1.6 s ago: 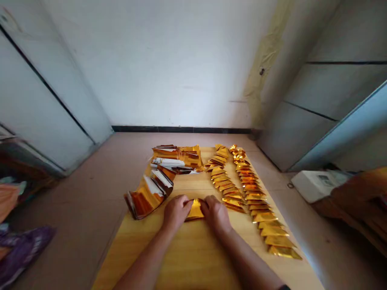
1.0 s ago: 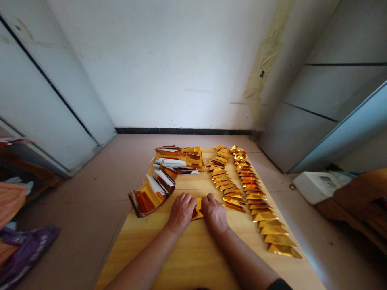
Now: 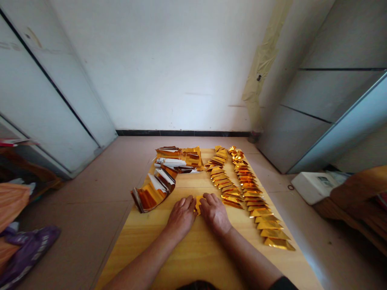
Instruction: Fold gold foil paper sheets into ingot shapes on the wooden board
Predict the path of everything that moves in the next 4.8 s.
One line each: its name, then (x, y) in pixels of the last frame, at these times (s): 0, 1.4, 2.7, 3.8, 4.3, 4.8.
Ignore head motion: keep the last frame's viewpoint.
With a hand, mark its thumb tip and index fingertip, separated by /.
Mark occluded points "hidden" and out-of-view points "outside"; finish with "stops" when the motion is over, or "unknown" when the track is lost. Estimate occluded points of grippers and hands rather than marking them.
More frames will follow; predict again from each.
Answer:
left hand: (193, 211)/(197, 201) (187, 214)/(195, 200) (189, 223)/(194, 213) (190, 203)/(191, 206) (190, 197)/(191, 190) (190, 197)/(190, 195)
right hand: (201, 204)/(200, 206) (206, 227)/(204, 213) (206, 226)/(205, 213) (205, 205)/(203, 208) (206, 198)/(205, 195) (206, 199)/(206, 198)

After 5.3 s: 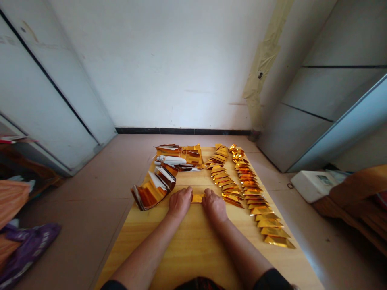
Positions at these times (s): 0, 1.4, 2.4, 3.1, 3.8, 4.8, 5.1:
left hand: (190, 193)/(190, 194) (193, 208)/(196, 201) (187, 213)/(191, 203) (188, 207)/(193, 197) (189, 201)/(194, 193) (187, 202)/(191, 202) (185, 202)/(191, 203)
right hand: (207, 196)/(206, 196) (202, 205)/(201, 205) (207, 210)/(205, 208) (206, 209)/(205, 210) (206, 206)/(205, 207) (207, 201)/(203, 199) (205, 206)/(203, 202)

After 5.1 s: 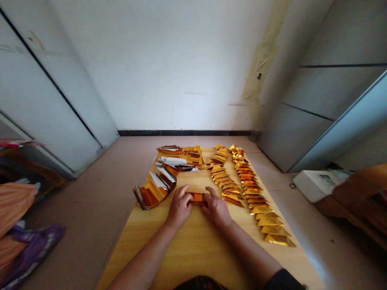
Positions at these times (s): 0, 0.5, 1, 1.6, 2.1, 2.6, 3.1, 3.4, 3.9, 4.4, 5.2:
gold foil paper sheet: (197, 198) (198, 194) (197, 197) (196, 196) (197, 200) (197, 200) (195, 195) (193, 192) (190, 195) (189, 196) (192, 199)
left hand: (186, 202)/(192, 203) (191, 199)/(193, 198) (189, 199)/(193, 201) (185, 202)/(193, 198) (187, 206)/(191, 209) (186, 203)/(194, 202) (187, 198)/(183, 188) (200, 202)/(199, 196) (196, 199)/(194, 199) (190, 192)/(194, 191) (188, 186)/(192, 185)
right hand: (206, 205)/(203, 202) (204, 198)/(204, 191) (203, 202)/(201, 194) (202, 208)/(201, 187) (201, 212)/(199, 184) (203, 207)/(201, 200) (204, 198)/(201, 199) (198, 199)/(197, 199) (198, 202)/(198, 200) (194, 201)/(199, 204) (197, 205)/(200, 208)

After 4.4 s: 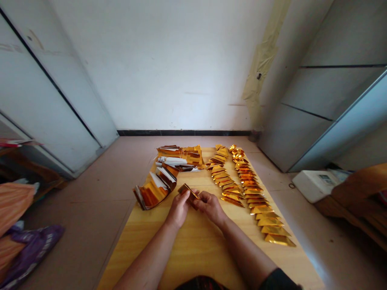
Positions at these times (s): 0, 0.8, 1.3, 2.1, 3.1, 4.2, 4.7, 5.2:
gold foil paper sheet: (189, 196) (192, 199) (196, 195) (198, 201) stops
left hand: (191, 192)/(195, 191) (188, 185)/(192, 185) (192, 193)/(189, 183) (192, 201)/(195, 206) (191, 205)/(194, 203) (188, 206)/(190, 209) (189, 205)/(188, 208) (188, 205)/(187, 209)
right hand: (195, 201)/(199, 204) (197, 205)/(200, 208) (205, 200)/(204, 202) (204, 201)/(203, 203) (202, 202)/(201, 202) (204, 202)/(205, 207) stops

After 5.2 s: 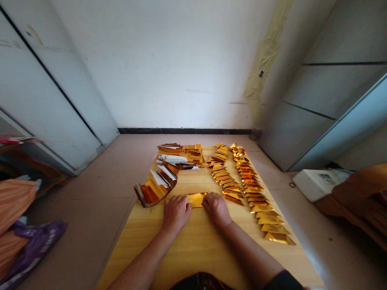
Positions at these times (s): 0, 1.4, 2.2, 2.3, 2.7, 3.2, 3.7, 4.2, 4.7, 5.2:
left hand: (188, 203)/(187, 206) (194, 211)/(198, 209) (189, 217)/(192, 206) (187, 216)/(190, 206) (189, 206)/(192, 200) (190, 201)/(194, 204) (194, 207)/(195, 208) (191, 208)/(193, 210) (190, 210)/(191, 194) (188, 204)/(193, 203)
right hand: (205, 200)/(205, 203) (200, 211)/(199, 210) (207, 210)/(206, 212) (206, 210)/(206, 213) (205, 208)/(206, 212) (212, 198)/(205, 194) (210, 196)/(205, 191) (208, 205)/(203, 199) (208, 206)/(204, 206) (207, 205)/(204, 205)

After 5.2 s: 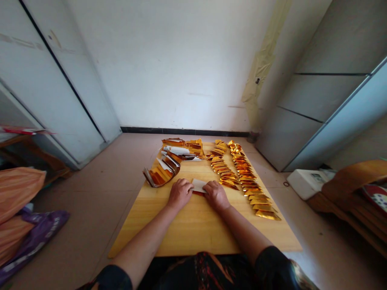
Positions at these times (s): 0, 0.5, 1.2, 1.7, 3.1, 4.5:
gold foil paper sheet: (199, 187) (200, 189) (201, 188) (200, 188) (201, 194) (200, 196)
left hand: (189, 189)/(194, 189) (190, 190)/(194, 191) (189, 190)/(193, 189) (189, 191)/(195, 185) (195, 194)/(193, 195) (195, 196)/(199, 196)
right hand: (206, 191)/(203, 191) (204, 195)/(203, 192) (208, 193)/(207, 196) (211, 193)/(208, 194) (205, 201)/(208, 203) (202, 190)/(200, 190)

